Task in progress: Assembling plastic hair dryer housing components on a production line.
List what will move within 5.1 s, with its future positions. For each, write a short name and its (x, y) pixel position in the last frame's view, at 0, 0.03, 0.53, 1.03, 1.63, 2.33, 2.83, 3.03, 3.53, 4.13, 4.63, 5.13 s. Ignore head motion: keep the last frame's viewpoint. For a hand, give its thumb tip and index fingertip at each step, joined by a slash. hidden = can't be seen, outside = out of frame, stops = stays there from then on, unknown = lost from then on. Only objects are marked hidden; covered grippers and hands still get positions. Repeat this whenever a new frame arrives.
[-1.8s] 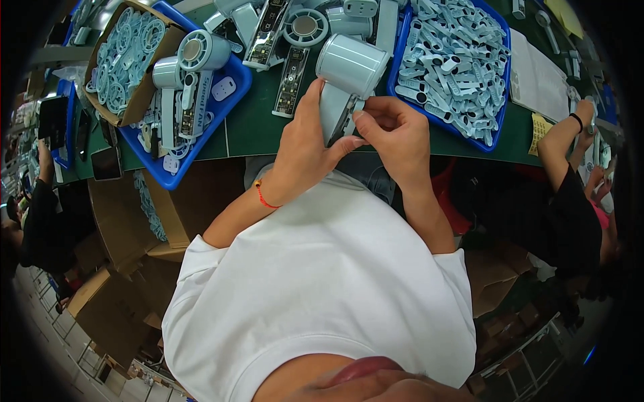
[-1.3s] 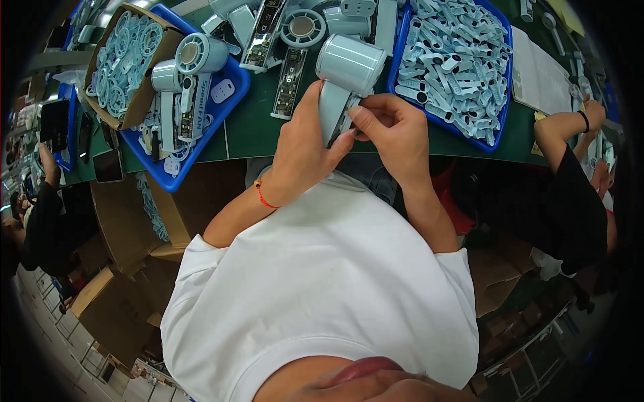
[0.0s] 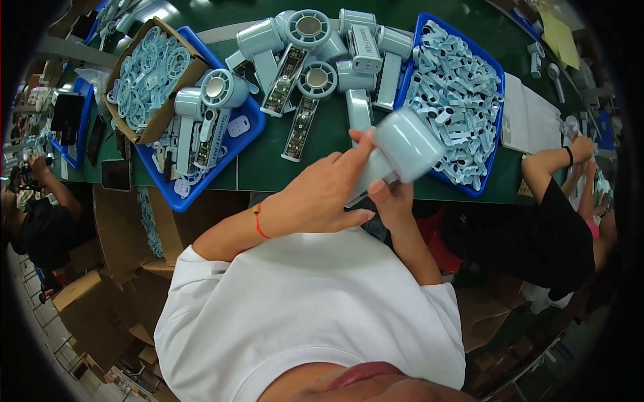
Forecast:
light blue dryer-shaped housing: (392, 159) (408, 167) (386, 207) (387, 199) (376, 155) (335, 168) (332, 169) (330, 132) outside outside hidden hidden
light blue dryer-shaped housing: hidden hidden outside outside (244, 74) (240, 63) stops
light blue dryer-shaped housing: hidden hidden outside outside outside outside outside outside outside outside (266, 84) (338, 143)
small light blue cover plate: hidden hidden hidden hidden hidden hidden (345, 186) (327, 163) hidden hidden hidden hidden
small light blue cover plate: hidden hidden hidden hidden hidden hidden hidden hidden hidden (418, 58) (376, 164) (374, 175)
left hand: (372, 208)/(373, 135) (370, 207)/(378, 142) outside outside (222, 87)/(260, 54) (337, 186)/(350, 158) (332, 186)/(323, 144) (352, 200)/(330, 127) outside outside (247, 148)/(288, 95) (339, 181)/(346, 150)
right hand: (375, 188)/(373, 129) (381, 194)/(378, 140) (358, 187)/(371, 185) (377, 188)/(365, 183) (354, 188)/(361, 166) (355, 188)/(358, 158) (350, 197)/(359, 160) (333, 203)/(361, 146) (428, 123)/(438, 102) (415, 60)/(418, 50) (376, 168)/(378, 144) (373, 177)/(379, 155)

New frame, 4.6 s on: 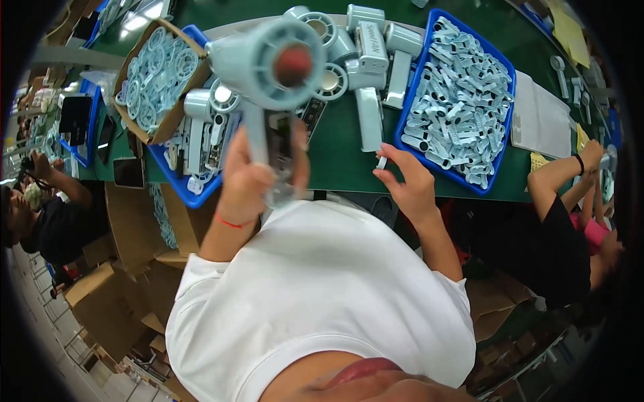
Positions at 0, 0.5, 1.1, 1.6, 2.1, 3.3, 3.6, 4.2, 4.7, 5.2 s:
light blue dryer-shaped housing: (272, 95) (343, 148) (348, 147) (347, 148) (357, 162) (364, 156) (385, 93) outside stops
light blue housing with white fan blades: hidden hidden hidden hidden hidden hidden hidden outside outside (418, 50)
small light blue cover plate: (382, 162) (381, 173) (354, 172) (352, 171) hidden (372, 167) (359, 122) hidden hidden hidden
left hand: (258, 162)/(294, 102) (346, 182)/(353, 149) (356, 192)/(342, 141) (353, 189)/(336, 141) (358, 200)/(354, 147) (338, 182)/(309, 141) (373, 141)/(370, 89) outside outside (424, 41)/(399, 15)
right hand: (382, 165)/(383, 143) (379, 176)/(385, 153) (353, 175)/(360, 164) (352, 172)/(359, 164) (355, 191)/(353, 148) (364, 192)/(370, 162) (386, 168)/(406, 128) (420, 133)/(422, 111) (424, 132)/(428, 116) (412, 138)/(417, 124)

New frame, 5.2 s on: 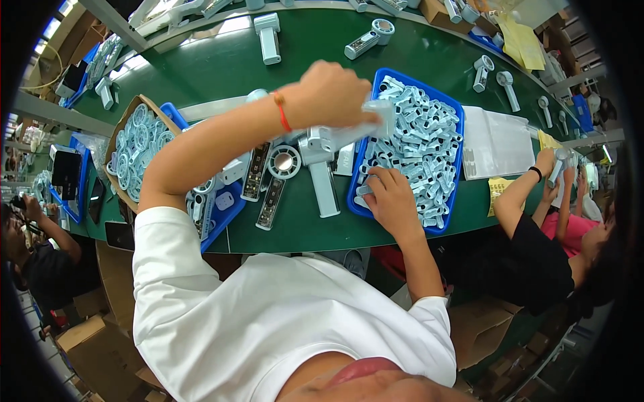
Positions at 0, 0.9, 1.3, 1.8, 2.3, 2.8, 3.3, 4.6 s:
light blue housing with white fan blades: (360, 123) (372, 161) stops
light blue dryer-shaped housing: (268, 36) (172, 169) (310, 211) (314, 201) (317, 201) (306, 202) (312, 208) (299, 237)
small light blue cover plate: (366, 185) (373, 201) (337, 229) (317, 231) (317, 229) (310, 229) (312, 232) hidden
left hand: (369, 109)/(347, 85) (184, 187)/(191, 132) (308, 250)/(306, 216) (320, 249)/(294, 202) (317, 243)/(295, 202) (313, 242)/(293, 204) (313, 247)/(304, 214) (302, 253)/(300, 231)
right hand: (369, 197)/(370, 184) (371, 205)/(375, 194) (342, 237)/(339, 224) (316, 233)/(322, 221) (317, 228)/(321, 220) (314, 226)/(319, 219) (308, 233)/(315, 225) (317, 250)/(312, 227)

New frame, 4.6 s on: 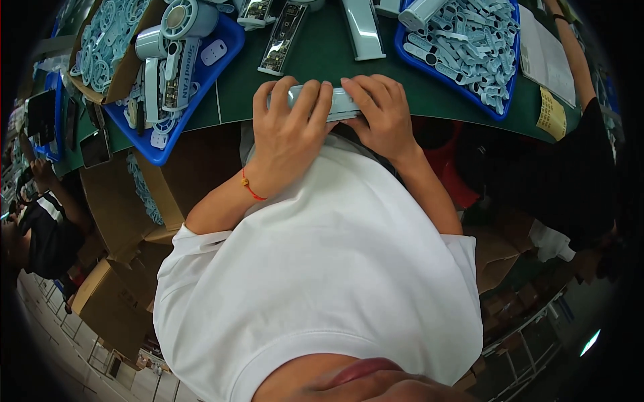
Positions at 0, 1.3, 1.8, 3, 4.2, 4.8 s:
light blue dryer-shaped housing: (320, 103) (319, 95) (348, 68) (370, 100) (312, 95) (312, 98)
left hand: (326, 120)/(326, 85) (331, 122)/(325, 84) (347, 133)/(332, 66) (309, 136)/(315, 126) (325, 115)/(326, 84) (324, 117)/(325, 85)
right hand: (346, 121)/(342, 81) (342, 123)/(337, 78) (358, 107)/(343, 83) (331, 107)/(334, 93) (342, 112)/(342, 78) (344, 112)/(341, 78)

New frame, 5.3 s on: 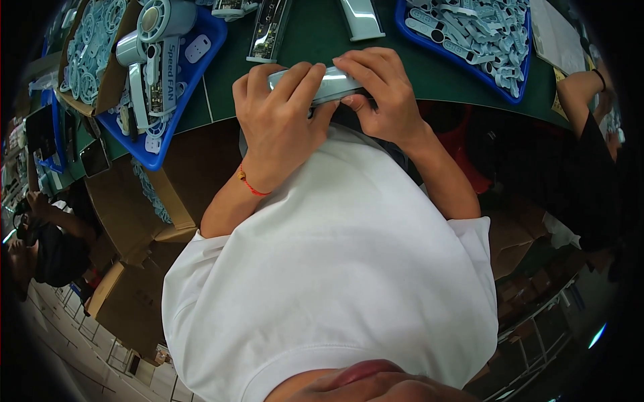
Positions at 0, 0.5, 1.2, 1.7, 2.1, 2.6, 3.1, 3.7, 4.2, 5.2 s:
light blue dryer-shaped housing: (310, 84) (319, 37) outside hidden hidden hidden hidden hidden hidden hidden
light blue dryer-shaped housing: hidden hidden hidden hidden hidden (307, 9) (303, 34) (338, 20) (343, 21) (337, 26)
small light blue cover plate: hidden hidden hidden outside outside (429, 29) (379, 64) (356, 59) (353, 58) (344, 59)
left hand: (324, 102)/(321, 70) (332, 93)/(291, 25) unknown
right hand: (344, 97)/(338, 62) (349, 124)/(350, 40) (489, 32)/(490, 17) outside (472, 3)/outside (389, 80)/(371, 66) (382, 77)/(379, 51) (352, 62)/(357, 43) (355, 54)/(359, 46) (350, 50)/(352, 49)

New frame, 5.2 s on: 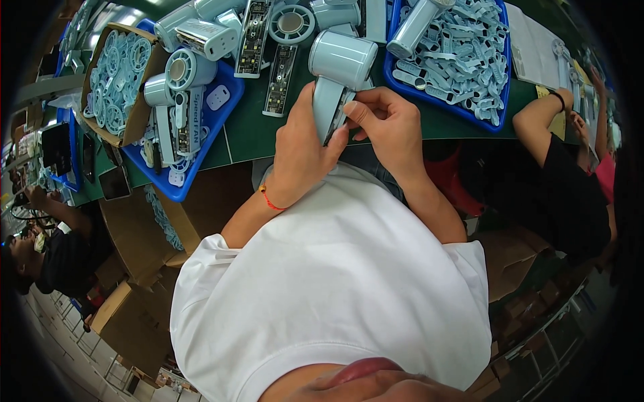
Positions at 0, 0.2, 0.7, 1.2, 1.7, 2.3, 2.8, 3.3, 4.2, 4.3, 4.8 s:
light blue dryer-shaped housing: (337, 80) (343, 82) (398, 163) (316, 112) (335, 122) (336, 125) (345, 81) outside outside outside hidden
light blue dryer-shaped housing: hidden hidden hidden hidden hidden hidden hidden outside outside outside (230, 101)
small light blue cover plate: (343, 111) (346, 111) hidden hidden hidden hidden (369, 106) hidden hidden hidden hidden
left hand: (344, 131)/(316, 84) (346, 134)/(321, 85) (320, 162)/(303, 127) (332, 154)/(347, 130) (344, 145)/(349, 114) (345, 144)/(350, 115) (302, 135)/(259, 81) outside outside unknown
right hand: (348, 103)/(350, 101) (347, 104)/(351, 102) (343, 140)/(342, 118) (337, 122)/(332, 90) (360, 148)/(357, 105) (361, 148)/(363, 118) (356, 153)/(351, 101) (453, 75)/(453, 57) (455, 44)/(454, 38) (456, 51)/(452, 36) (467, 37)/(467, 21)

